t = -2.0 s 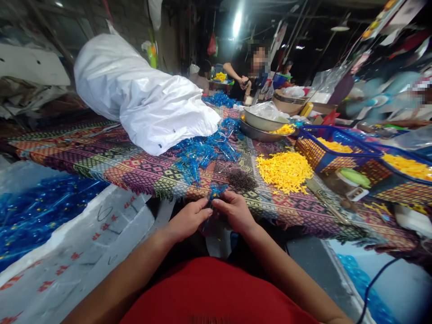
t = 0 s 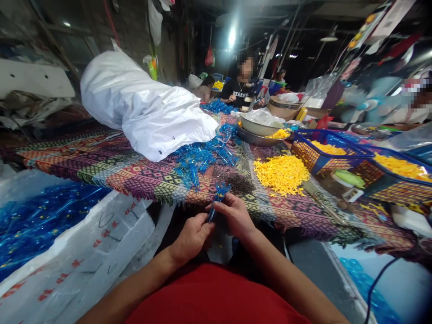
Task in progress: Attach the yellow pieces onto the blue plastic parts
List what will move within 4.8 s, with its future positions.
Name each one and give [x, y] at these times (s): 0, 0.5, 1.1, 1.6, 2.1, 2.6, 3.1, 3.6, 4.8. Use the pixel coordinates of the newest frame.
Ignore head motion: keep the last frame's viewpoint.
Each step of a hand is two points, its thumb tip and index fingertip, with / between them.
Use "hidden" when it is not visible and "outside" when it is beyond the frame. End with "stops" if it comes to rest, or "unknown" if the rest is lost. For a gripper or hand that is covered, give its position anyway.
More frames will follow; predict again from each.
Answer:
translucent blue plastic shell half: [215, 205] [214, 203] [215, 208] [209, 202] [207, 208] [207, 208] [207, 208] [207, 210] [202, 206]
translucent blue plastic shell half: [217, 203] [216, 201] [216, 207] [211, 200] [209, 206] [209, 206] [209, 206] [209, 208] [218, 195]
small yellow plastic piece: [219, 195] hidden hidden hidden hidden hidden hidden [211, 196] [201, 197]
left hand: [216, 223]/[215, 230] [216, 217]/[216, 215] [212, 219]/[212, 218] [209, 212]/[207, 213] [206, 211]/[213, 210] [206, 212]/[213, 208] [207, 212]/[213, 206] [206, 215]/[214, 215] [206, 210]/[208, 201]
right hand: [214, 203]/[215, 201] [211, 211]/[211, 198] [217, 199]/[215, 189] [211, 204]/[213, 203] [207, 206]/[211, 210] [207, 206]/[210, 208] [206, 204]/[213, 205] [206, 207]/[211, 209] [216, 196]/[215, 188]

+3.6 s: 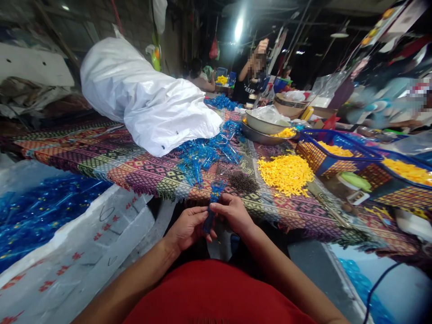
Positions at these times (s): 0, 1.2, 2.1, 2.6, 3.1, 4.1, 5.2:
translucent blue plastic shell half: [211, 209] [206, 204] [220, 215] [223, 216] [219, 217] [190, 213] [198, 212]
translucent blue plastic shell half: [213, 207] [223, 193] [224, 185] [224, 185] [224, 185] hidden [221, 186]
small yellow plastic piece: [216, 194] [205, 195] [220, 201] [221, 203] [218, 204] [193, 201] [200, 200]
left hand: [210, 213]/[218, 213] [210, 208]/[212, 199] [220, 209]/[223, 207] [225, 209]/[228, 205] [221, 210]/[224, 208] [193, 206]/[194, 205] [201, 206]/[202, 203]
right hand: [211, 206]/[215, 208] [221, 195]/[219, 186] [230, 197]/[224, 195] [228, 203]/[223, 202] [225, 204]/[219, 204] [195, 176]/[196, 165] [228, 191]/[229, 189]

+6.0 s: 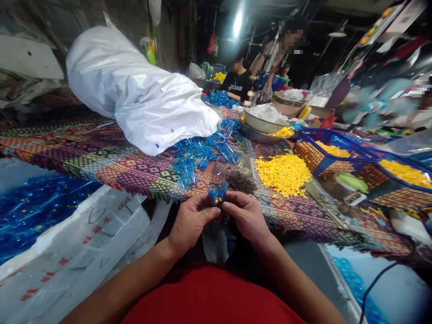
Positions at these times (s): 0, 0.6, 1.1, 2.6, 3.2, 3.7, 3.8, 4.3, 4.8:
translucent blue plastic shell half: [213, 202] [207, 212] [213, 222] [210, 206] [203, 210] [212, 203] [214, 204] [218, 212] [216, 212]
translucent blue plastic shell half: [222, 198] [222, 191] [232, 197] [232, 197] [221, 190] [222, 203] [223, 204] [221, 210] [217, 210]
small yellow plastic piece: [217, 200] [210, 200] [219, 205] [211, 202] [204, 197] [216, 199] [218, 199] [222, 202] [219, 203]
left hand: [221, 210]/[222, 197] [213, 202]/[215, 206] [221, 205]/[222, 214] [212, 204]/[214, 212] [207, 206]/[209, 202] [217, 211]/[220, 194] [219, 212]/[222, 195] [223, 215]/[229, 200] [222, 214]/[229, 202]
right hand: [223, 205]/[219, 196] [231, 189]/[232, 190] [264, 198]/[263, 201] [238, 202]/[240, 206] [225, 192]/[227, 192] [225, 200]/[222, 192] [226, 200]/[224, 193] [226, 205]/[223, 202] [220, 205]/[225, 209]

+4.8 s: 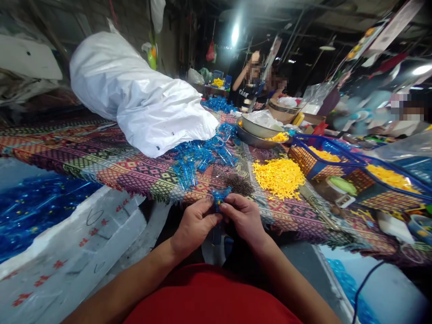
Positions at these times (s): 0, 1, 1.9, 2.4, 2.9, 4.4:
translucent blue plastic shell half: [217, 212] [220, 204] [232, 191] [233, 192] [237, 201] [219, 199]
translucent blue plastic shell half: [219, 209] [223, 202] [232, 186] [239, 190] [246, 200] [223, 197]
small yellow plastic piece: [220, 203] [226, 193] [238, 182] [239, 183] [242, 191] [219, 201]
left hand: [223, 215]/[229, 203] [218, 210]/[219, 198] unknown
right hand: [221, 206]/[225, 210] [219, 204]/[219, 204] [233, 187]/[234, 187] [234, 190]/[234, 189] [238, 200]/[234, 196] [216, 212]/[215, 211]

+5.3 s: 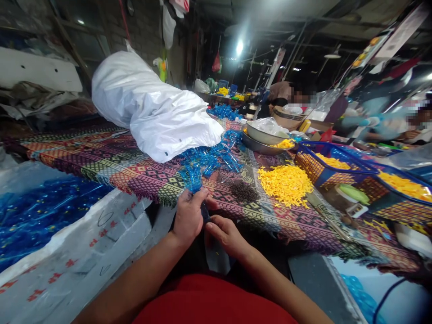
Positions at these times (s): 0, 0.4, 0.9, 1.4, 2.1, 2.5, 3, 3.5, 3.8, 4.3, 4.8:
translucent blue plastic shell half: [204, 209] [202, 200] [217, 209] [219, 215] [222, 222] [220, 224] [219, 207] [230, 221] [235, 239] [230, 221] [222, 214]
translucent blue plastic shell half: [205, 209] [203, 198] [218, 206] [221, 212] [223, 220] [222, 222] [220, 204] [231, 219] [236, 237] [231, 218] [223, 211]
left hand: [207, 190]/[207, 192] [214, 200]/[210, 197] [223, 223]/[224, 215] [232, 235]/[237, 231] [225, 233]/[228, 231] [219, 231]/[220, 233] [218, 214]/[216, 202] [230, 230]/[233, 227] [234, 248]/[233, 247] [217, 233]/[215, 230] [216, 228]/[215, 206]
right hand: [207, 223]/[210, 234] [207, 223]/[209, 233] [223, 231]/[220, 202] [217, 219]/[219, 220] [228, 207]/[227, 209] [226, 213]/[224, 204] [230, 215]/[226, 210] [231, 227]/[228, 215] [236, 243]/[231, 234] [247, 216]/[243, 206] [235, 220]/[230, 213]

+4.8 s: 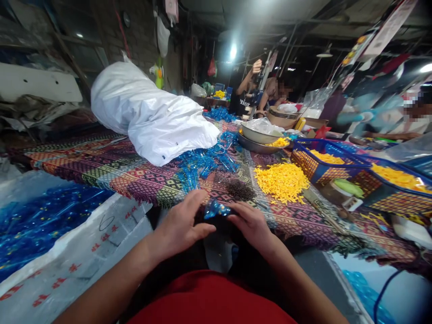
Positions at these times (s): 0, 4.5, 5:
left hand: [210, 225]/[209, 205] [180, 181]/[179, 177] unknown
right hand: [229, 217]/[224, 210] [240, 200]/[235, 198] [280, 196]/[278, 201]

